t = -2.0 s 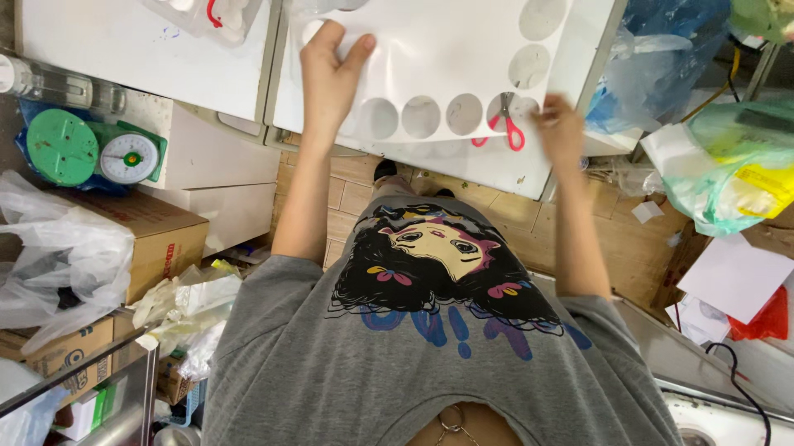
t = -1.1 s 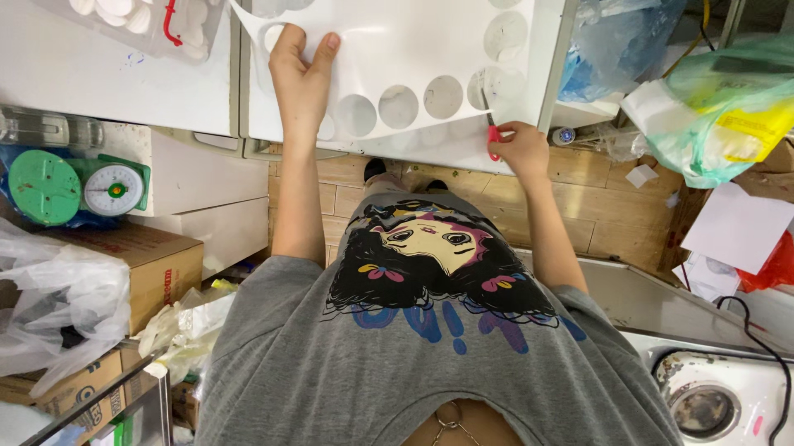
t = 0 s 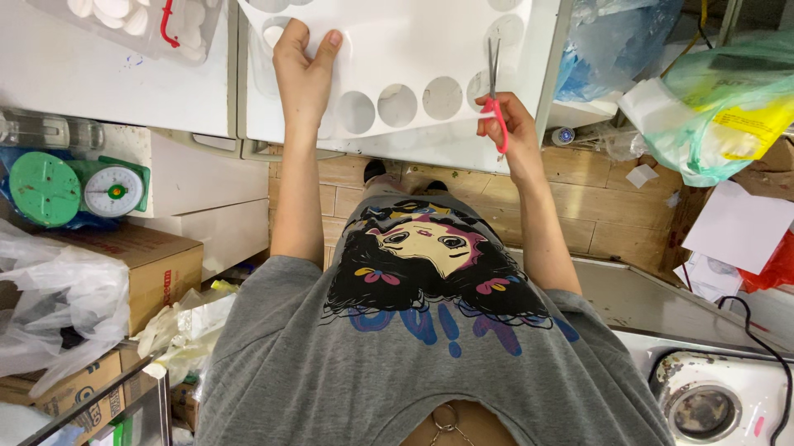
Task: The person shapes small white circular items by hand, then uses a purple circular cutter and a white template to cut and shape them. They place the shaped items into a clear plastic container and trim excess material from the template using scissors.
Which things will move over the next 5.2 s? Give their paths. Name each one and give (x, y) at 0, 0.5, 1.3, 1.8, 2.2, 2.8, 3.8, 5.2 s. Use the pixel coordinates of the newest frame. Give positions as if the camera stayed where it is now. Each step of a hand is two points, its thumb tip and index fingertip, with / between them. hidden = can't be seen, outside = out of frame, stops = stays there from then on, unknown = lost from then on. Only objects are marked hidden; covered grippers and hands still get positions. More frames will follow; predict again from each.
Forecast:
white paper sheet with circular holes: (412, 40) (413, 50) (412, 64) (393, 66) (423, 80) (469, 65) (429, 45) (431, 34)
red-handled scissors: (494, 99) (493, 82) (495, 64) (509, 77) (535, 76) (553, 89) (473, 138) (477, 112)
left hand: (338, 30)/(326, 46) (349, 43)/(332, 63) (353, 60)/(345, 70) (337, 53)/(329, 54) (371, 42)/(361, 31) (399, 49)/(392, 50) (382, 12)/(381, 23) (389, 8)/(378, 20)
right hand: (484, 119)/(482, 104) (480, 100)/(484, 94) (479, 77)/(480, 73) (492, 96)/(492, 85) (488, 86)/(520, 69) (512, 80)/(545, 78) (452, 164)/(454, 129) (454, 134)/(457, 118)

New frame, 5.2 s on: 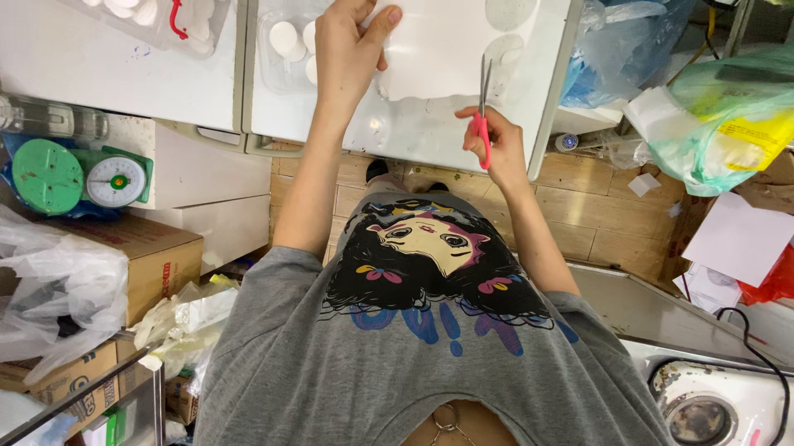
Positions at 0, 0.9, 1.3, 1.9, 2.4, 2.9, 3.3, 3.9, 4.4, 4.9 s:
white paper sheet with circular holes: (440, 35) (438, 48) (431, 50) (435, 59) (433, 68) (462, 30) (436, 42) (403, 35) (396, 34) (389, 34)
red-handled scissors: (483, 114) (492, 79) (489, 73) (494, 52) (513, 41) (554, 41) (520, 82) (474, 87) (466, 79) (462, 79)
left hand: (399, 7)/(388, 19) (407, 37)/(384, 49) (407, 49)/(386, 58) (411, 71)/(389, 82) (403, 81)/(382, 83) (473, 150)/(460, 143) (463, 51)/(480, 61) (418, 19)/(439, 7) (411, 24)/(425, 6) (406, 22)/(425, 11)
right hand: (459, 136)/(462, 120) (476, 103)/(477, 92) (470, 90)/(477, 94) (478, 72)/(484, 74) (474, 59)/(486, 49) (508, 28)/(524, 30) (476, 64)/(493, 70) (450, 111)/(452, 91) (440, 102)/(443, 86) (439, 103)/(444, 98)

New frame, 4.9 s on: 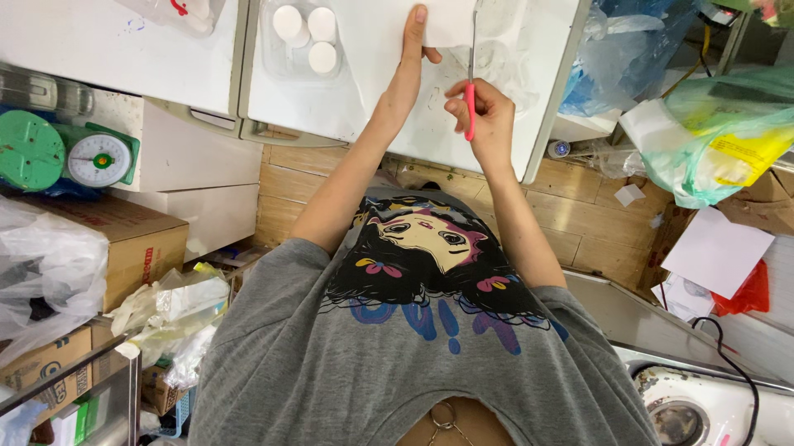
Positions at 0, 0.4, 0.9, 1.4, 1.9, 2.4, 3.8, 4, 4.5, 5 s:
white paper sheet with circular holes: (399, 27) (401, 28) (397, 29) (386, 30) (395, 40) (399, 34) (436, 17) (428, 16) (437, 23) (441, 23)
red-handled scissors: (470, 78) (475, 60) (470, 58) (467, 60) (478, 45) (530, 46) (466, 99) (461, 113) (472, 80) (474, 82)
left hand: (418, 16)/(436, 7) (420, 25)/(437, 28) (415, 31)/(435, 41) (410, 41)/(426, 46) (421, 58)/(441, 73) (415, 58)/(419, 65) (413, 22)/outside (406, 17)/outside (421, 28)/outside (419, 31)/outside
right hand: (446, 101)/(451, 96) (455, 81)/(452, 72) (450, 79)/(449, 73) (456, 79)/(447, 75) (469, 58)/(448, 53) (478, 62)/(500, 48) (451, 121)/(445, 110) (451, 132)/(439, 125) (454, 94)/(445, 88) (455, 101)/(451, 95)

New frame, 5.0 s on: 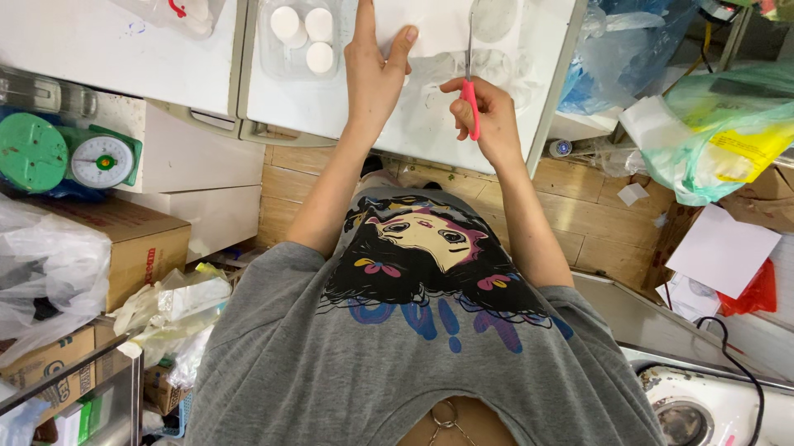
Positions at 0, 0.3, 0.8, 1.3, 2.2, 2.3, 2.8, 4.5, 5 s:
white paper sheet with circular holes: (434, 21) (427, 20) (427, 25) (429, 31) (441, 45) (442, 46) (405, 41) outside outside
red-handled scissors: (469, 79) (469, 79) (475, 57) (483, 37) (509, 16) (509, 16) (493, 34) (490, 69) (490, 69)
left hand: (413, 30)/outside (417, 29)/outside (420, 38)/outside (422, 51)/(396, 16) (428, 84)/(412, 54) (430, 88)/(412, 54) (399, 82)/(374, 50) outside unknown
right hand: (449, 99)/(446, 93) (446, 98)/(447, 97) (455, 69)/(449, 69) (471, 50)/(461, 49) (497, 16)/(492, 32) (497, 12)/(495, 30) (464, 61)/(492, 33) outside outside

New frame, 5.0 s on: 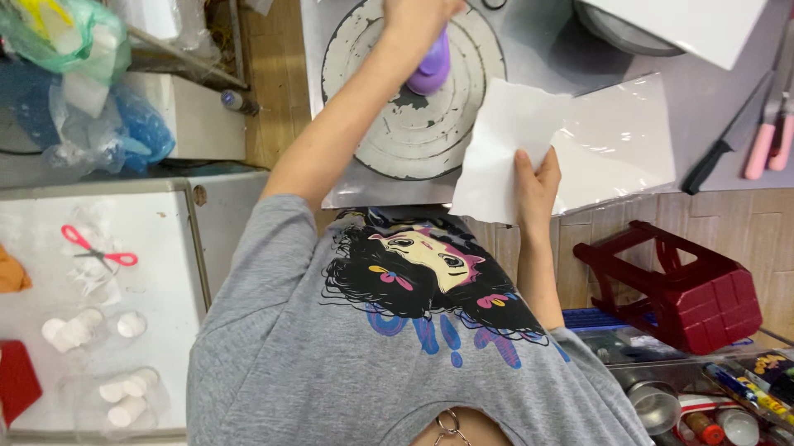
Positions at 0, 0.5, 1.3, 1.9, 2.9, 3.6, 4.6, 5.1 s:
white paper sheet with circular holes: (506, 149) (473, 111) (446, 111) (451, 108) (451, 64) (456, 40) (468, 28) (449, 21)
right hand: (520, 152)/(525, 139) (484, 107)/(496, 91) (457, 104)/(477, 76) (472, 129)/(486, 105) (459, 96)/(474, 70) (485, 81)/(492, 71) (493, 64)/(497, 54) (465, 68)/(472, 52)

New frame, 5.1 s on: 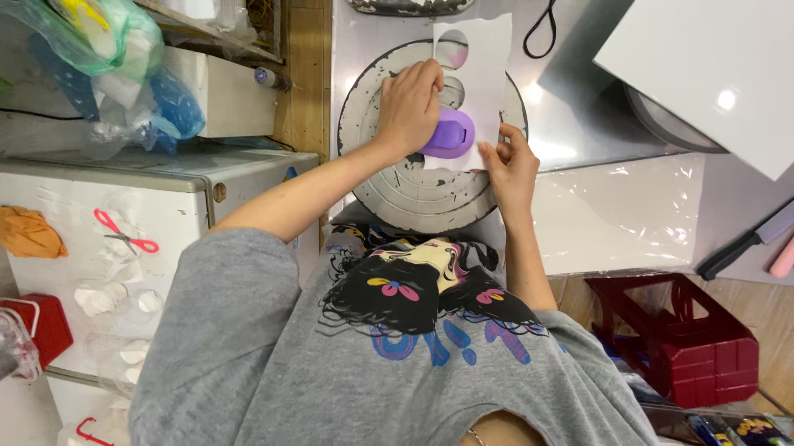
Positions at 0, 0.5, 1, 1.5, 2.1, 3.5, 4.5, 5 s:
white paper sheet with circular holes: (473, 93) (490, 90) (515, 127) (499, 146) (512, 152) (462, 165) (467, 138) (469, 137)
purple circle punch: (442, 133) (453, 138) (439, 132) (425, 126) (454, 133) (440, 129) stops
left hand: (434, 88)/(435, 86) (474, 96)/(467, 54) (497, 104)/(485, 93) (463, 146)/(457, 136) (484, 93)/(483, 84) (441, 83)/(434, 91) (452, 87)/(438, 89) (442, 86)/(437, 94)
right hand: (481, 143)/(491, 127) (520, 125)/(528, 116) (584, 163)/(636, 101) (492, 164)/(494, 164) (508, 168)/(508, 174) (460, 199)/(468, 183) (458, 169)/(481, 153) (458, 170)/(479, 156)

